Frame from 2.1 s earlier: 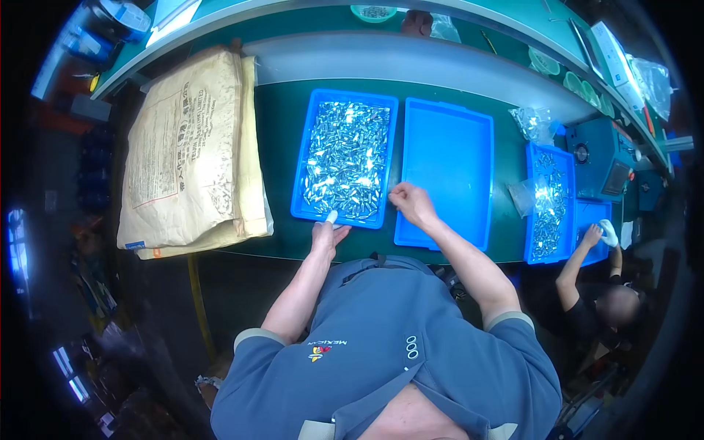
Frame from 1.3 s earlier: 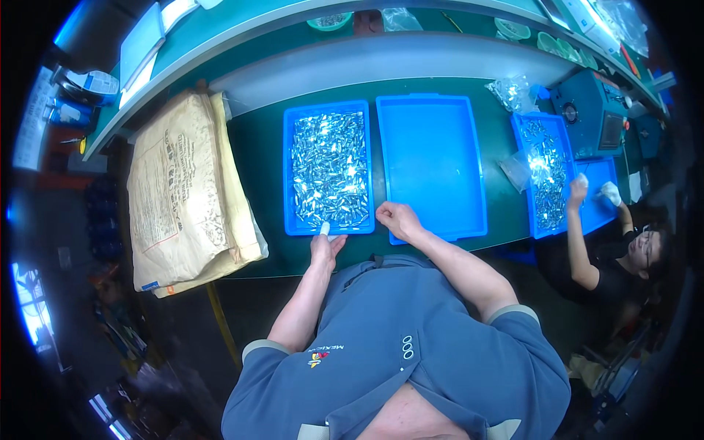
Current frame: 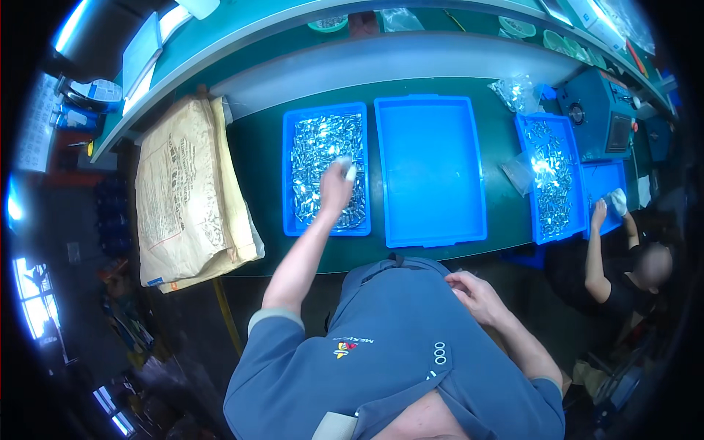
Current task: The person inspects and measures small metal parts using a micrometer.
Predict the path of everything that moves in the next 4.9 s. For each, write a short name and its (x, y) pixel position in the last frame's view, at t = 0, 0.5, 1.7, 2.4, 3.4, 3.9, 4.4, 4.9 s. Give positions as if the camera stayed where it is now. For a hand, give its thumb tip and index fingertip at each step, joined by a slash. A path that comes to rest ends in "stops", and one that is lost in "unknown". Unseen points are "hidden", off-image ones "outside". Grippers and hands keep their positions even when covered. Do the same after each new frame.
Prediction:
small metal part: hidden hidden (404, 176) (524, 191) (580, 213) hidden hidden hidden
left hand: (354, 168)/(348, 161) (358, 122)/(357, 121) (393, 166)/(399, 163) (439, 213)/(442, 202) unknown
right hand: (452, 290)/(450, 280) (455, 308)/(454, 308) (448, 245)/(444, 241) (526, 203)/(522, 201) (580, 215)/(577, 213) (571, 200)/(566, 199) (551, 172)/(549, 173) (553, 178)/(549, 178)

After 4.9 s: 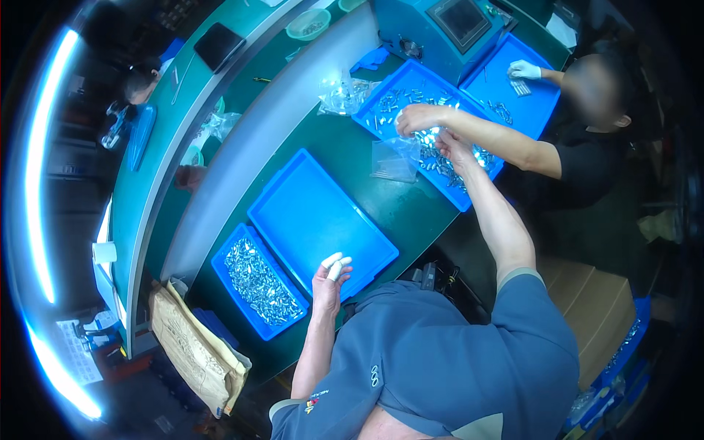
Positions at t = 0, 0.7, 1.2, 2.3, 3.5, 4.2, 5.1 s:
blue tray full of metal parts: (261, 282) (261, 282) (261, 282) (261, 282) (261, 282) (264, 279) (281, 262)
empty blue tray: (321, 225) (321, 225) (321, 225) (321, 225) (321, 225) (324, 227) (353, 193)
left hand: (338, 263)/(339, 255) (352, 235)/(353, 228) (352, 238)/(355, 231) (131, 151)/(128, 146) (257, 271)/(246, 266) (250, 292)/(242, 295) (270, 263)/(260, 264)
right hand: (440, 130)/(438, 132) (433, 156)/(431, 157) (437, 155)/(440, 150) (388, 303)/(386, 297) (402, 318)/(395, 309) (376, 224)/(377, 202) (436, 209)/(435, 205)

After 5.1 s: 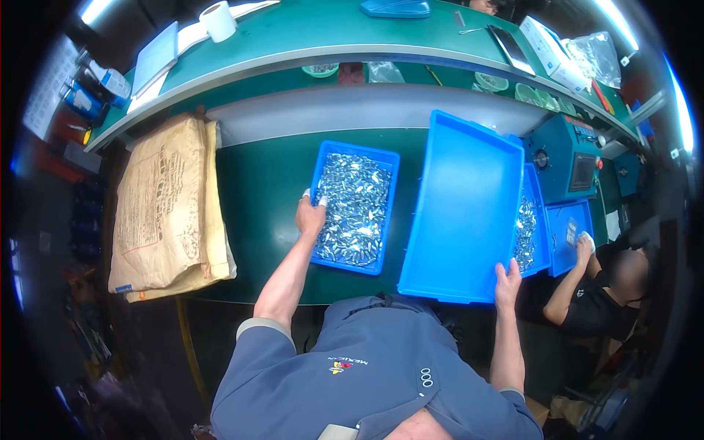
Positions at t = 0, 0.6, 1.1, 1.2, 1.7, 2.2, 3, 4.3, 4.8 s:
blue tray full of metal parts: (352, 207) (371, 167) (429, 213) (429, 213) (408, 214) (409, 215) (405, 205) (397, 177) (397, 177)
empty blue tray: (464, 209) (427, 210) (352, 211) (340, 210) (306, 210) (311, 205) stops
left hand: (324, 198)/(309, 191) (375, 217)/(376, 214) (287, 207)/(301, 208) (286, 210)/(291, 211) (268, 212)/(267, 210) (281, 212)/(269, 204) (380, 274)/(369, 243) (358, 266)/(354, 237) (361, 246)/(350, 213)
right hand: (499, 264)/(499, 261) (469, 258)/(469, 254) (404, 244)/(408, 240) (396, 242)/(400, 239) (449, 237)/(461, 227) (454, 256)/(456, 257) (449, 243)/(443, 249) (428, 213)/(429, 219) (429, 212)/(431, 217)

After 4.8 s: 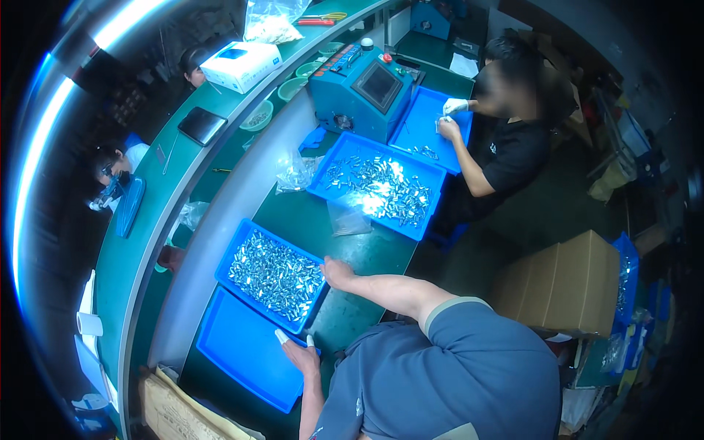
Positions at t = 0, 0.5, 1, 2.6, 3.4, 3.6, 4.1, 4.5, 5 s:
micrometer on blue stand: (129, 201) (129, 201) (129, 201) (144, 184) (142, 180) stops
left hand: (310, 339)/(278, 332) (310, 327)/(277, 322) (308, 326)/(274, 319) (140, 228)/(122, 219) (147, 227)/(118, 212) (145, 224)/(128, 219) (146, 225)/(122, 212) (147, 225)/(130, 218) (146, 227)/(126, 218)
right hand: (320, 266)/(328, 265) (326, 263)/(331, 264) (326, 260)/(334, 262) (134, 186)/(140, 139) stops

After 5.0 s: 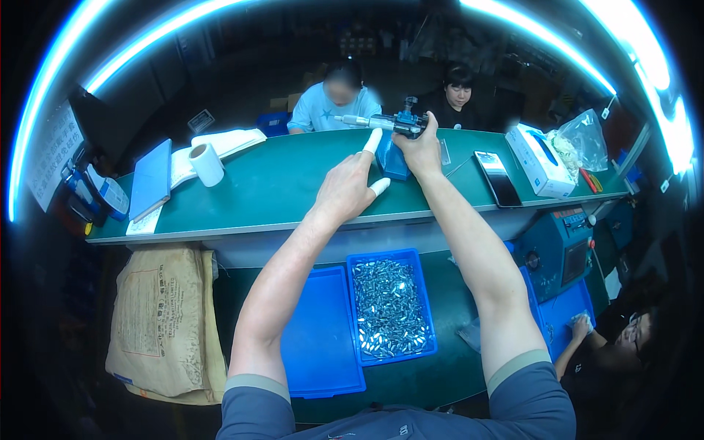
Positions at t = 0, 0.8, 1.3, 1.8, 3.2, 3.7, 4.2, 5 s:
left hand: (378, 183)/(367, 151) (377, 183)/(367, 155) (381, 183)/(377, 146) (402, 177)/(387, 136) (402, 176)/(393, 140) stops

